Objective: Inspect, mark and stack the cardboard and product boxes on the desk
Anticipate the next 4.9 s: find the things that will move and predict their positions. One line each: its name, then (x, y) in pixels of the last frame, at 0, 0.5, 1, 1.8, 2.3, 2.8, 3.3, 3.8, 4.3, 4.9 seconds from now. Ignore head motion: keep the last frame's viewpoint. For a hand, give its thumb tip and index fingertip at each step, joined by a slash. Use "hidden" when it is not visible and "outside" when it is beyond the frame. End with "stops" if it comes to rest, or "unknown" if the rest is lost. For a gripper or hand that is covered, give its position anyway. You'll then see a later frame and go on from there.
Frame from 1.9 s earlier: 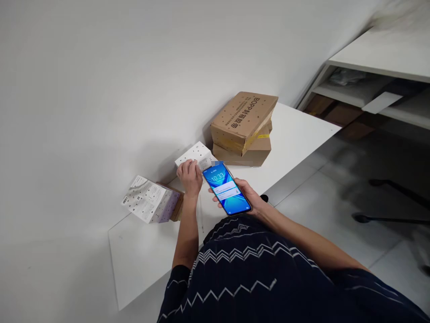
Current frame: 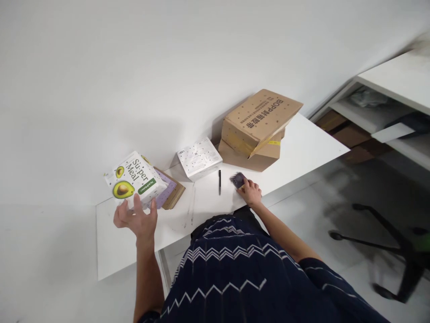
black pen: (220, 182) (220, 182) (220, 182) (223, 184) (226, 187) (232, 168) (237, 185) (240, 187) stops
white Super Meal avocado box: (199, 160) (199, 158) (202, 163) (200, 164) (201, 165) (201, 167) (214, 193) (207, 178) stops
left hand: (155, 202)/(139, 200) (189, 175)/(182, 173) unknown
right hand: (239, 189)/(244, 178) (228, 176)/(229, 171) (222, 165)/(220, 158) (220, 185)/(221, 181) (227, 189)/(227, 185) (227, 169)/(224, 166) (232, 185)/(232, 190) (232, 188)/(228, 180) (229, 179)/(229, 177) (231, 183)/(229, 177)

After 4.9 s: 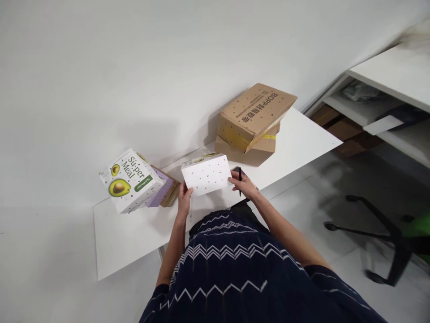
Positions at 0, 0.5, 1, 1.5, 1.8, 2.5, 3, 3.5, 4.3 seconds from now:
black pen: (240, 181) (240, 184) (239, 181) (255, 174) (238, 166) (217, 168) (216, 169) (227, 167) (250, 185)
left hand: (192, 188)/(187, 181) (186, 186)/(189, 186) (195, 190)/(190, 186) (198, 192)/(192, 185) (217, 184)/(213, 177) (217, 187)/(216, 180) (215, 186)/(215, 181) (214, 185)/(214, 181) (211, 183)/(212, 180)
right hand: (228, 179)/(226, 173) (229, 188)/(228, 182) (228, 177)/(229, 177) (245, 168)/(240, 172) (239, 154)/(226, 164) (210, 168)/(209, 170) (209, 169)/(208, 171) (219, 165)/(218, 168) (236, 184)/(237, 183)

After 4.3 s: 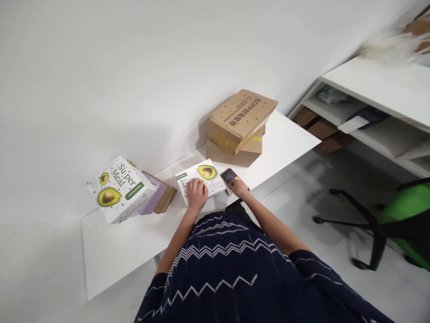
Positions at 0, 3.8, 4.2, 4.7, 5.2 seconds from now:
smartphone: (232, 180) (209, 176) (245, 185) (232, 178) (235, 180)
black pen: (242, 186) hidden (222, 185) stops
white Super Meal avocado box: (200, 181) hidden (193, 174) (184, 161) (183, 162)
right hand: (229, 186)/(230, 185) (218, 169)/(202, 173) (244, 182)/(241, 178) (228, 185)/(231, 176) (245, 148)/(237, 156)

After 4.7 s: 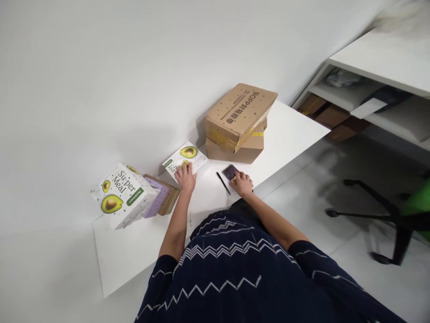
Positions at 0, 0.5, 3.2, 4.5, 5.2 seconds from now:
brown BOPP printed cardboard box: (240, 115) (240, 115) (201, 196) (206, 200) (200, 193)
left hand: (196, 174)/(191, 163) (203, 131)/(194, 126) (182, 211)/(186, 214) (191, 217)/(189, 214) (186, 204)/(181, 199)
right hand: (231, 183)/(234, 174) (245, 145)/(238, 153) (231, 192)/(225, 186) (230, 192)/(232, 192) (220, 184)/(222, 181)

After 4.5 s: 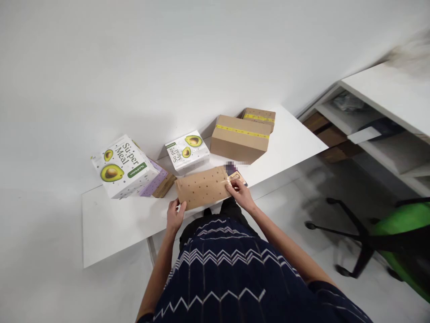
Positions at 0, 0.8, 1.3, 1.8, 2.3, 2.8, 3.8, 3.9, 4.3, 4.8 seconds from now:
black pen: (222, 180) (222, 180) (222, 180) (239, 176) (258, 171) (219, 174) (215, 172) (217, 170) (230, 171) hidden
brown BOPP printed cardboard box: (204, 188) (199, 180) stops
left hand: (184, 203)/(182, 200) (181, 190)/(177, 185) (182, 185)/(174, 182) (180, 184)/(173, 181) (199, 188)/(196, 181) (212, 189)/(207, 179) stops
right hand: (227, 186)/(228, 186) (218, 177)/(220, 175) (218, 169)/(219, 172) (224, 186)/(223, 183) (246, 174)/(247, 175) (209, 174)/(208, 173) (208, 173)/(206, 174) (210, 171)/(209, 173) (228, 178)/(228, 179) unknown

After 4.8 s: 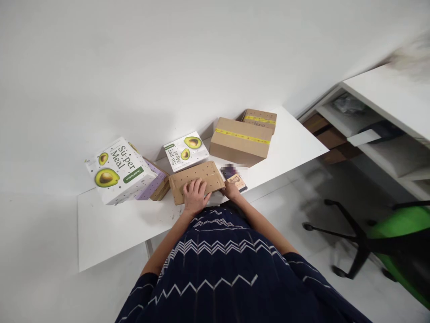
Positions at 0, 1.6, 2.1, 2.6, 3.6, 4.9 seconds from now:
smartphone: (234, 178) (207, 192) (207, 192) (212, 190) (232, 179) (234, 180)
brown BOPP printed cardboard box: (196, 181) hidden (189, 182) (189, 182) (197, 183) (176, 136)

